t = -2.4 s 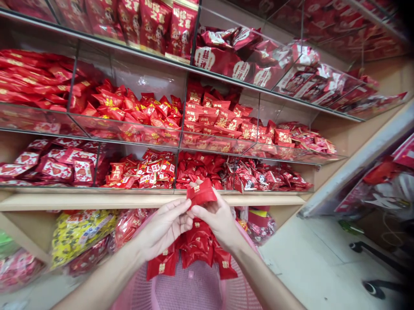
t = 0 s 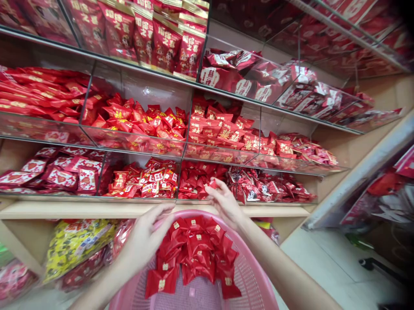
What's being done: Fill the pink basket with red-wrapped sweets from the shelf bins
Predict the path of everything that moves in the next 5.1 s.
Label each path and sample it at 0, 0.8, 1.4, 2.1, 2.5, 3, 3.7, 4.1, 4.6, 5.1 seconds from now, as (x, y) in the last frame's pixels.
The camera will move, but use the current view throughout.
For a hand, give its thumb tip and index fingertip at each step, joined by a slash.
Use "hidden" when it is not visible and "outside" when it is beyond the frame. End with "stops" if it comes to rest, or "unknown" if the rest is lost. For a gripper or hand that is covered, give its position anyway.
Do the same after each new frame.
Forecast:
red-wrapped sweet with gold emblem: (213, 186) (200, 223) (202, 226) (204, 224) (206, 221) (205, 217) (196, 233) (192, 257) (191, 273) (208, 269)
left hand: (174, 216)/(178, 207) (193, 219)/(192, 229) (195, 222)/(194, 232) (198, 221)/(198, 227) (200, 229)/(197, 240) (201, 227)/(199, 235) (196, 230)/(192, 234) (191, 246)/(180, 255) (190, 262)/(178, 272) (137, 232)/(137, 240)
right hand: (207, 188)/(211, 179) (217, 212)/(215, 217) (215, 219)/(214, 224) (217, 228)/(214, 230) (220, 222)/(217, 227) (221, 220)/(215, 220) (199, 238)/(198, 225) (194, 264)/(190, 255) (187, 296)/(188, 257) (207, 284)/(202, 255)

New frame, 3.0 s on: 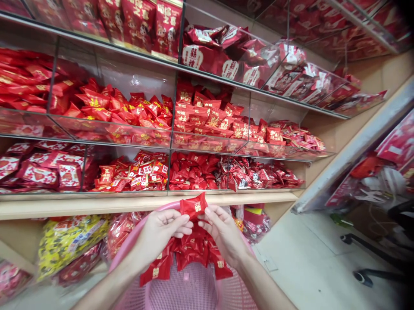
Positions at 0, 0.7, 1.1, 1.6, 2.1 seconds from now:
red-wrapped sweet with gold emblem: (194, 207) (185, 223) (181, 246) (181, 260) (199, 255)
left hand: (190, 217)/(188, 224) (185, 220)/(181, 224) (179, 235)/(169, 244) (180, 250)/(168, 261) (125, 225)/(126, 234)
right hand: (209, 209)/(204, 209) (187, 227)/(188, 215) (182, 252)/(179, 244) (178, 281)/(179, 245) (198, 269)/(194, 243)

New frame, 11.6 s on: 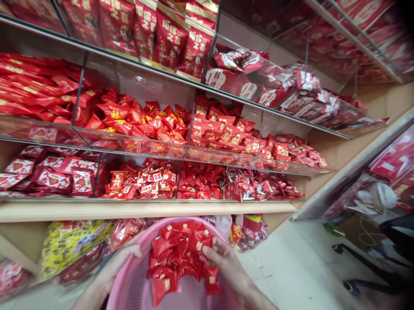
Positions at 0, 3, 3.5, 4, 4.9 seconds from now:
pink plastic basket: (179, 283) (184, 260) (182, 256) (183, 267) (189, 263)
red-wrapped sweet with gold emblem: hidden hidden hidden (212, 196) (199, 267)
left hand: (143, 255)/(157, 231) (142, 251)/(151, 235) (146, 236)/(150, 234) (143, 252)/(152, 236) (144, 251)/(145, 235)
right hand: (203, 246)/(204, 246) (214, 186)/(216, 182) (212, 191)/(216, 181) (216, 195)/(214, 197) (199, 266)/(193, 262)

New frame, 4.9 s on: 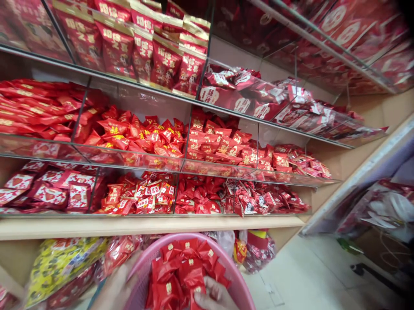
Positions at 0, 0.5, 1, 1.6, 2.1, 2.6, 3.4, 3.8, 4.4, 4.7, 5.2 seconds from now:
pink plastic basket: (186, 291) hidden hidden outside outside outside outside outside outside outside (181, 308)
red-wrapped sweet with gold emblem: (198, 296) (200, 292) (202, 288) (193, 292) (190, 277) (183, 261) outside outside (177, 306) (184, 302) hidden

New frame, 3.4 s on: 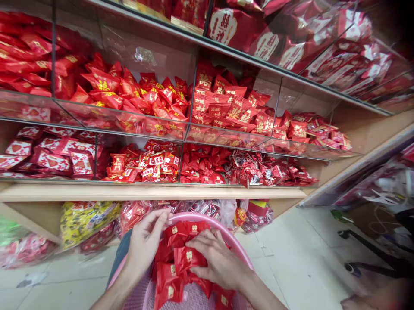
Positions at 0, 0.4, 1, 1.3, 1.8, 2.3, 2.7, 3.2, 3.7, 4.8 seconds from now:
pink plastic basket: (183, 280) (183, 280) (183, 280) (183, 280) (187, 257) (189, 252) (188, 249) (185, 253) (184, 259) (181, 266)
left hand: (167, 215)/(171, 211) (168, 217)/(171, 213) (166, 217)/(169, 212) (155, 214)/(158, 208) (149, 235)/(154, 227) (151, 219)/(152, 212) (148, 223)/(151, 217) (148, 224)/(151, 217) (148, 229)/(155, 230) (149, 227)/(155, 228)
right hand: (192, 272)/(184, 246) (191, 275)/(182, 252) (190, 262)/(185, 246) (216, 249)/(211, 235) (242, 247)/(238, 236) (238, 233)/(234, 227) (235, 225)/(231, 222) (193, 173)/(191, 173) (206, 167)/(204, 172) (172, 226)/(174, 234)

